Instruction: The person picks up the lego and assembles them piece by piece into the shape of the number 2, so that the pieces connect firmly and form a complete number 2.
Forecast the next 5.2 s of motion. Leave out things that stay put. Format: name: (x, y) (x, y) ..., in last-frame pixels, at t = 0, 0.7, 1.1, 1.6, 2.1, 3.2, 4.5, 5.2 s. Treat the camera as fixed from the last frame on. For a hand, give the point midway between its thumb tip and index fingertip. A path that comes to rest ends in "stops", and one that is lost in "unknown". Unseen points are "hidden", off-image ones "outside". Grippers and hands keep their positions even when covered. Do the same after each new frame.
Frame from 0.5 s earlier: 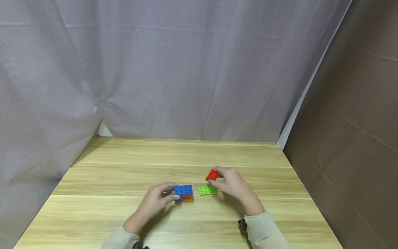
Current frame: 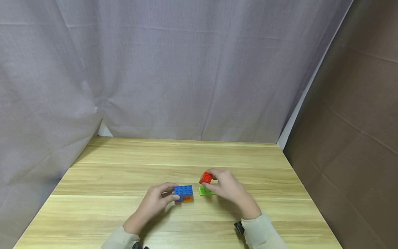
red square lego brick: (206, 178) (198, 182) (195, 184) (191, 186) stops
right hand: (210, 180) (202, 184) (198, 186) (195, 187) stops

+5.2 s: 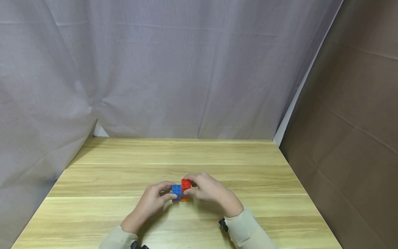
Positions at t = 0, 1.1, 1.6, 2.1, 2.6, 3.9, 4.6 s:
right hand: (190, 187) (190, 187) (190, 187) (190, 187) (190, 187) (195, 184) (204, 180)

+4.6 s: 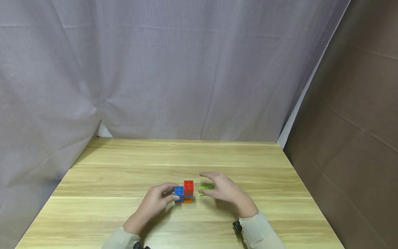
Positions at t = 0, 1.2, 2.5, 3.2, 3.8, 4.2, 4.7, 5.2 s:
lime green flat lego plate: (206, 189) (207, 190) (207, 189) (206, 184) (204, 180) (202, 175) (201, 172) (199, 172)
right hand: (206, 182) (215, 189) (215, 189) (214, 185) (212, 181) (210, 177) (208, 173) (207, 173)

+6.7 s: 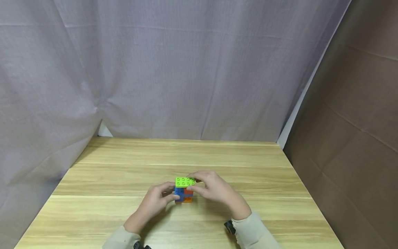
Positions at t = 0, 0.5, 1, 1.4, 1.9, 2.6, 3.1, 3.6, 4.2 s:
lime green flat lego plate: (185, 182) (184, 183) (184, 183) (184, 183) (184, 183) (184, 183) (185, 182) (185, 181) (187, 173)
right hand: (193, 184) (192, 184) (193, 184) (193, 186) (193, 185) (193, 186) (198, 183) (199, 185) (201, 176)

